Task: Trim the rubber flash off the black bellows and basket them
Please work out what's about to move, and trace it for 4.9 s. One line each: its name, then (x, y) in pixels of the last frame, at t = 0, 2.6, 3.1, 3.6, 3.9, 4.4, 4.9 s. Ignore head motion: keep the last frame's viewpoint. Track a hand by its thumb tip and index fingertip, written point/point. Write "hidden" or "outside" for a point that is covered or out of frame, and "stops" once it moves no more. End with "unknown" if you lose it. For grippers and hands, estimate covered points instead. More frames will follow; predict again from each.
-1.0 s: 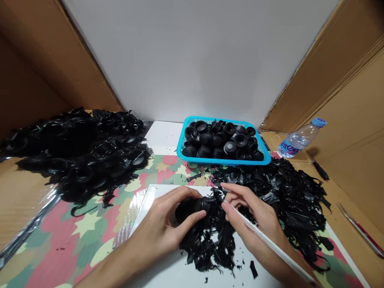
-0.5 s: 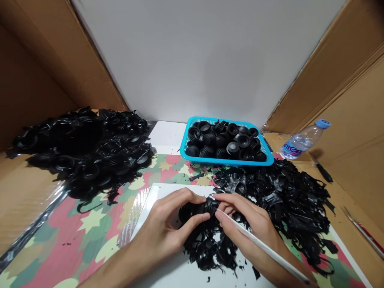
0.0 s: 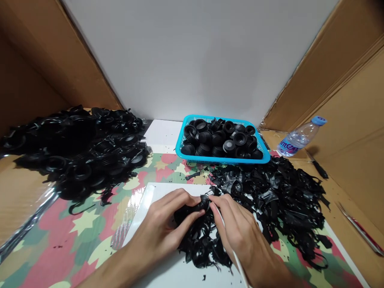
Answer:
white-handled trimming knife: (235, 256) hidden hidden (254, 268) (215, 232) (226, 228) (217, 221)
black rubber bellows: (202, 206) (198, 208) (199, 206) (201, 206) (202, 210) (217, 207) (213, 198)
left hand: (197, 209)/(198, 212) (197, 210)/(203, 205) (198, 213)/(204, 201) (201, 207)/(205, 186) (208, 216)/(211, 206) (201, 211)/(203, 222) (202, 212)/(205, 222)

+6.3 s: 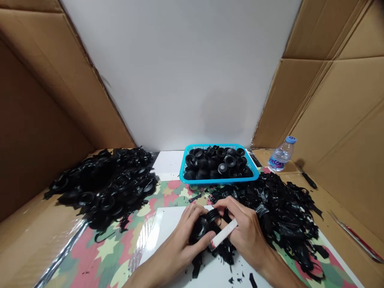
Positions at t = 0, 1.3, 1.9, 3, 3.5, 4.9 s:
white-handled trimming knife: (224, 234) (237, 241) (219, 235) (231, 239) (222, 249) (261, 250)
black rubber bellows: (210, 219) (202, 215) (206, 214) (199, 212) (192, 205) (203, 226)
left hand: (212, 229)/(212, 216) (202, 205)/(199, 217) (208, 212)/(203, 218) (202, 222)/(204, 204) (190, 214)/(192, 201) (206, 232)/(209, 219)
right hand: (222, 213)/(215, 212) (225, 217)/(219, 214) (213, 212)/(207, 208) (221, 213)/(217, 216) (212, 223)/(211, 232) (227, 228)/(226, 227)

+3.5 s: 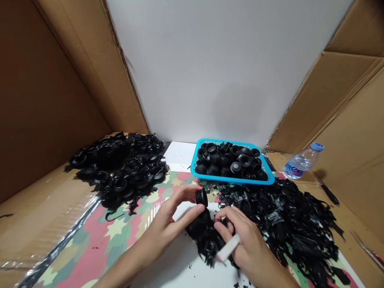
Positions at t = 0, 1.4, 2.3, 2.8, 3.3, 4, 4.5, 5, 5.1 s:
white-handled trimming knife: (229, 248) (279, 260) (263, 271) (283, 243) (296, 264) (278, 274) (281, 279) (273, 274) (274, 274)
black rubber bellows: (202, 198) (212, 222) (216, 225) (225, 251) (222, 239) (220, 235) stops
left hand: (200, 207)/(202, 194) (215, 228)/(219, 215) (213, 234)/(222, 218) (221, 253)/(227, 242) (217, 243)/(226, 230) (216, 237)/(222, 228) (220, 238)/(224, 229) stops
right hand: (220, 220)/(218, 228) (240, 229)/(238, 227) (235, 236)/(225, 235) (260, 201)/(255, 202) (256, 220)/(247, 209) (237, 242)/(231, 241) (238, 245)/(234, 243) (239, 238)/(227, 231) (238, 236)/(227, 231)

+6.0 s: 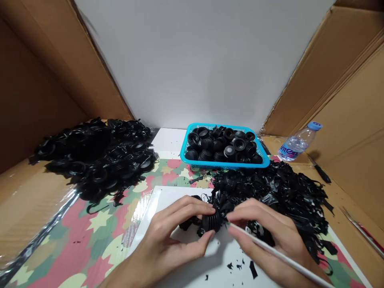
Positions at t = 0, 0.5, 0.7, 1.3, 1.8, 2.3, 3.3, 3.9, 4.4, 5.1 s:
white-handled trimming knife: (279, 254) (272, 261) (268, 259) (276, 257) (262, 261) (263, 260) (263, 251) (262, 267) (261, 261) (262, 260)
black rubber bellows: (211, 222) (208, 222) (206, 223) (208, 224) (209, 222) (210, 220) (208, 209) (210, 217) (215, 218) (215, 221)
left hand: (206, 225)/(215, 215) (205, 225)/(213, 218) (205, 223)/(212, 219) (205, 226)/(215, 221) (207, 218)/(216, 219) (208, 225)/(217, 220) (207, 218)/(213, 201) (204, 224)/(214, 209) (212, 225)/(218, 212) (210, 221)/(221, 218)
right hand: (233, 226)/(229, 221) (227, 231)/(217, 221) (228, 230)/(213, 219) (228, 231)/(215, 222) (229, 228)/(215, 219) (230, 213)/(220, 206) (230, 219)/(219, 220) (228, 231)/(223, 231) (230, 228)/(224, 218) (235, 229)/(222, 221)

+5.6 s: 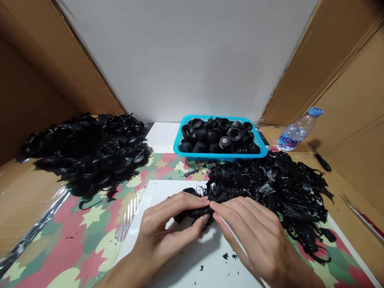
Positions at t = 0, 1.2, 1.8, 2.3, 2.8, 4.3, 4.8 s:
white-handled trimming knife: (243, 250) (263, 259) (256, 257) (250, 246) (255, 240) (235, 123) (263, 131)
black rubber bellows: (204, 210) (202, 219) (203, 217) (206, 212) (210, 213) (226, 116) hidden
left hand: (203, 212)/(210, 208) (203, 223)/(211, 212) (202, 219)/(212, 210) (205, 221)/(212, 205) (208, 225)/(215, 209) unknown
right hand: (223, 222)/(209, 210) (223, 229)/(211, 217) (228, 228)/(210, 219) (230, 225)/(214, 213) (234, 211)/(220, 206) (220, 117)/(223, 111) (230, 115)/(229, 117)

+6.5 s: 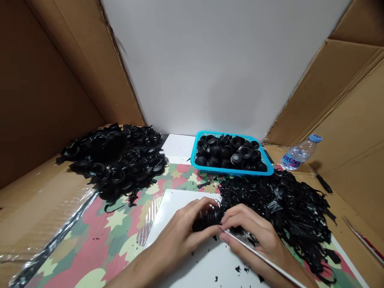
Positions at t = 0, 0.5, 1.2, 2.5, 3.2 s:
white-handled trimming knife: (264, 258) (266, 253) (243, 250) (252, 250) (264, 237)
black rubber bellows: (209, 218) (209, 229) (213, 212) (212, 215) (208, 221)
left hand: (221, 226)/(218, 209) (212, 196)/(211, 213) (214, 212)/(206, 220) (212, 221)/(208, 217) (216, 231)/(203, 218)
right hand: (226, 233)/(225, 235) (234, 222)/(226, 218) (231, 222)/(222, 209) (227, 219)/(218, 208) (240, 198)/(234, 198)

